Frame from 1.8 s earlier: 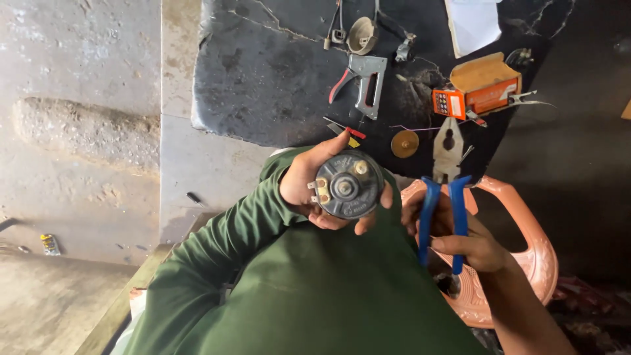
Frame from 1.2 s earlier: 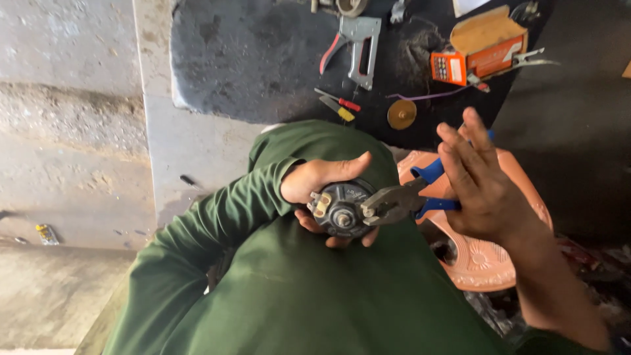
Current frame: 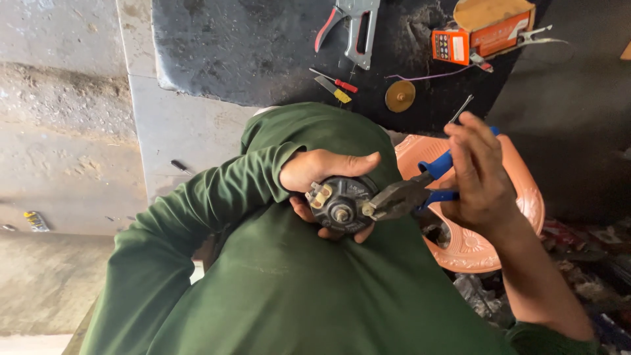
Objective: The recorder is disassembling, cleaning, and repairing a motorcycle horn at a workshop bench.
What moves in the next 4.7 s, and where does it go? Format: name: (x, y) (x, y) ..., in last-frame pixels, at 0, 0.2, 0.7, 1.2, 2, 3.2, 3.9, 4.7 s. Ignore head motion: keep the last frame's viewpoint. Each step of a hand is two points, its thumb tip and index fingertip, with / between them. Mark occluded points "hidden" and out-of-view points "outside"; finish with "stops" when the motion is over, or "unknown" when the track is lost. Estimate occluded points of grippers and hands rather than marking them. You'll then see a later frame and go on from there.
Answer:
round black motorcycle horn body: (344, 204) (342, 204) (343, 200) (349, 199) (379, 179) (362, 175) (371, 167) (353, 174)
blue-handled pliers: (424, 188) (425, 187) (431, 187) (412, 199) (429, 189) (409, 196) (401, 209) (420, 194)
left hand: (373, 155)/(357, 241) (374, 157)/(355, 241) (376, 157)/(352, 239) (370, 163)/(370, 227) (371, 207)/(394, 155) (378, 201)/(379, 132) (356, 197)/(392, 135) (345, 215)/(387, 131)
right hand: (440, 171)/(452, 134) (458, 160)/(455, 135) (426, 183)/(464, 149) (412, 201)/(410, 181) (441, 201)/(460, 152) (421, 202)/(432, 185) (405, 232)/(397, 218) (425, 222)/(428, 158)

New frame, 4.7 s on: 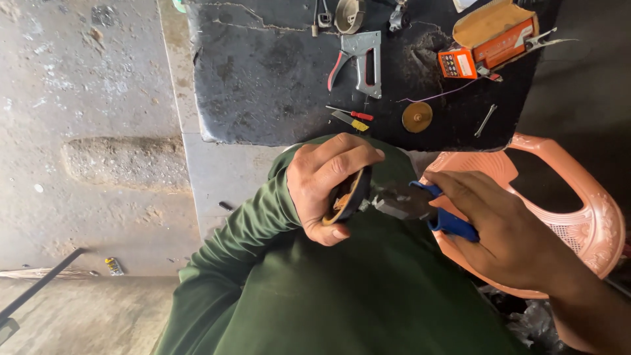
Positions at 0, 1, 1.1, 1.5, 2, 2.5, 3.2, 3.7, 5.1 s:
round black motorcycle horn body: (348, 195) (352, 199) (352, 201) (346, 189) (349, 197) (357, 206) (360, 218) (355, 225) (361, 201)
blue-handled pliers: (426, 206) (421, 214) (419, 211) (428, 200) (458, 201) (454, 192) (463, 191) (458, 189) (430, 229)
left hand: (345, 232)/(374, 153) (357, 224)/(371, 160) (355, 224)/(374, 166) (311, 184)/(386, 169) (313, 196)/(386, 171) (332, 193)/(400, 192) (350, 198)/(398, 217) (367, 205)/(380, 240) (365, 232)/(387, 151)
right hand: (435, 232)/(428, 171) (430, 228)/(426, 206) (434, 217)/(432, 200) (428, 219)/(414, 190) (463, 213)/(465, 167) (442, 189)/(494, 140) (455, 176)/(493, 145) (464, 165)/(485, 137) (450, 261)/(423, 206)

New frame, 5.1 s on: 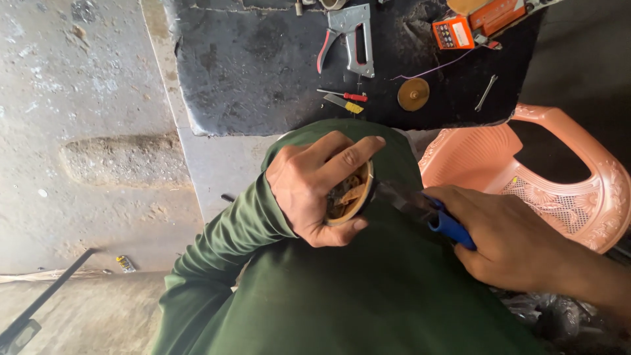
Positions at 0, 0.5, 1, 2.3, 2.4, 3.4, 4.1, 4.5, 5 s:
round black motorcycle horn body: (352, 191) (352, 180) (345, 187) (345, 181) (346, 183) (347, 178) (318, 179) (323, 190) (328, 203)
blue-handled pliers: (431, 212) (428, 207) (414, 217) (419, 202) (419, 204) (415, 195) (439, 185) (450, 192) (440, 168)
left hand: (359, 223)/(375, 136) (355, 209)/(375, 137) (346, 214)/(370, 150) (358, 207)/(359, 140) (358, 209)/(358, 141) (350, 205)/(362, 142) (270, 166)/(380, 158) (271, 168)/(375, 191) (298, 183)/(369, 211)
right hand: (453, 244)/(422, 190) (453, 240)/(421, 186) (458, 258)/(417, 208) (439, 230)/(432, 187) (439, 229)/(431, 186) (423, 207)/(412, 181) (443, 255)/(404, 208) (445, 238)/(423, 206) (423, 179)/(463, 120)

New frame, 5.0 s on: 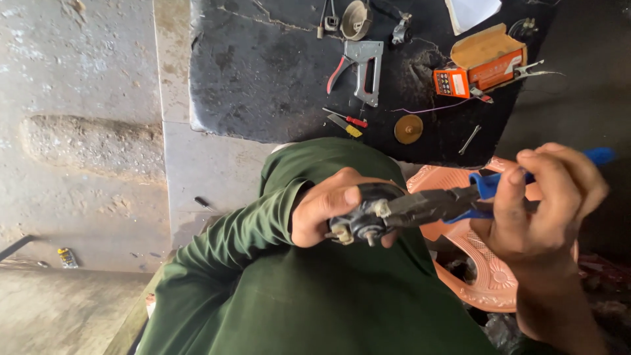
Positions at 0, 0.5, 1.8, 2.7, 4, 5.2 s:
round black motorcycle horn body: (367, 212) (363, 214) (362, 212) (423, 215) (369, 215) (330, 195)
blue-handled pliers: (470, 198) (459, 200) (437, 195) (494, 196) (397, 110) (397, 110)
small red-handled screwdriver: (347, 118) (347, 118) (347, 118) (347, 118) (343, 105) (376, 187)
left hand: (352, 188)/(395, 226) (359, 186)/(376, 233) (374, 179)/(388, 224) (428, 164)/(442, 243) (348, 187)/(396, 187) (322, 192)/(355, 172)
right hand: (448, 206)/(503, 160) (474, 169)/(490, 161) (461, 184)/(450, 165) (477, 220)/(474, 178) (343, 110)/(346, 100) (392, 215)/(375, 191)

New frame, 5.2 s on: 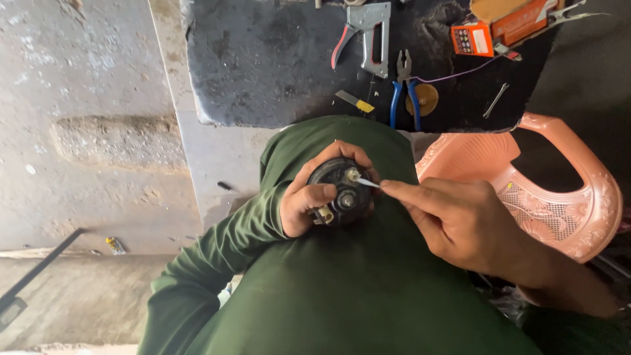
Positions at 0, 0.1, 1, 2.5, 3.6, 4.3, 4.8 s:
round black motorcycle horn body: (340, 191) (342, 193) (344, 191) (350, 211) (344, 228) (347, 227) (353, 222)
small red-handled screwdriver: (380, 186) (383, 185) (396, 178) (410, 205) (410, 220) (416, 219) (423, 217)
left hand: (330, 191)/(364, 164) (332, 193)/(368, 168) (337, 173)/(386, 163) (343, 218)/(374, 205) (327, 246)/(373, 221) (333, 248)/(377, 222) (345, 240)/(375, 212)
right hand: (406, 205)/(386, 182) (408, 205)/(388, 183) (397, 196)/(386, 181) (417, 204)/(394, 197) (404, 223)/(397, 214) (423, 219)/(406, 212) (428, 216)/(405, 207)

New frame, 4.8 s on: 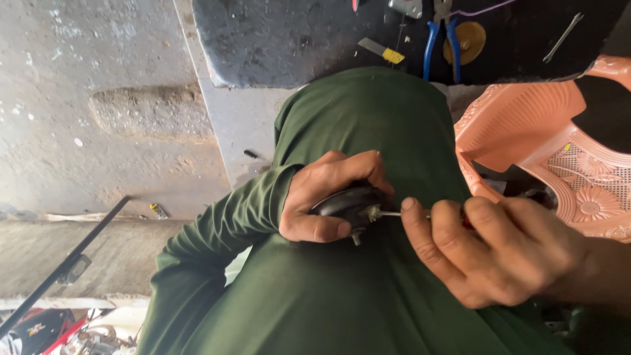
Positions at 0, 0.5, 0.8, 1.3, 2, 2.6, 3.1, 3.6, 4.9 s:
round black motorcycle horn body: (350, 208) (347, 193) (346, 178) (349, 190) (352, 195) (350, 188) (358, 191) (348, 210) (342, 205)
small red-handled screwdriver: (414, 215) (405, 186) (391, 166) (390, 180) (441, 193) (421, 195) (405, 196) (449, 252) (471, 203)
left hand: (340, 229)/(377, 197) (333, 203)/(374, 169) (336, 186)/(369, 142) (350, 208)/(362, 157) (360, 215)/(368, 153) (369, 184)/(357, 140) (371, 168)/(358, 146) (366, 190)/(341, 173) (365, 211)/(340, 174)
right hand: (438, 203)/(409, 192) (438, 180)/(402, 164) (427, 165)/(397, 147) (427, 191)/(396, 172) (398, 190)/(408, 171) (379, 180)/(385, 172) (379, 170)/(392, 164) (367, 214)/(382, 202) (392, 184)/(410, 168)

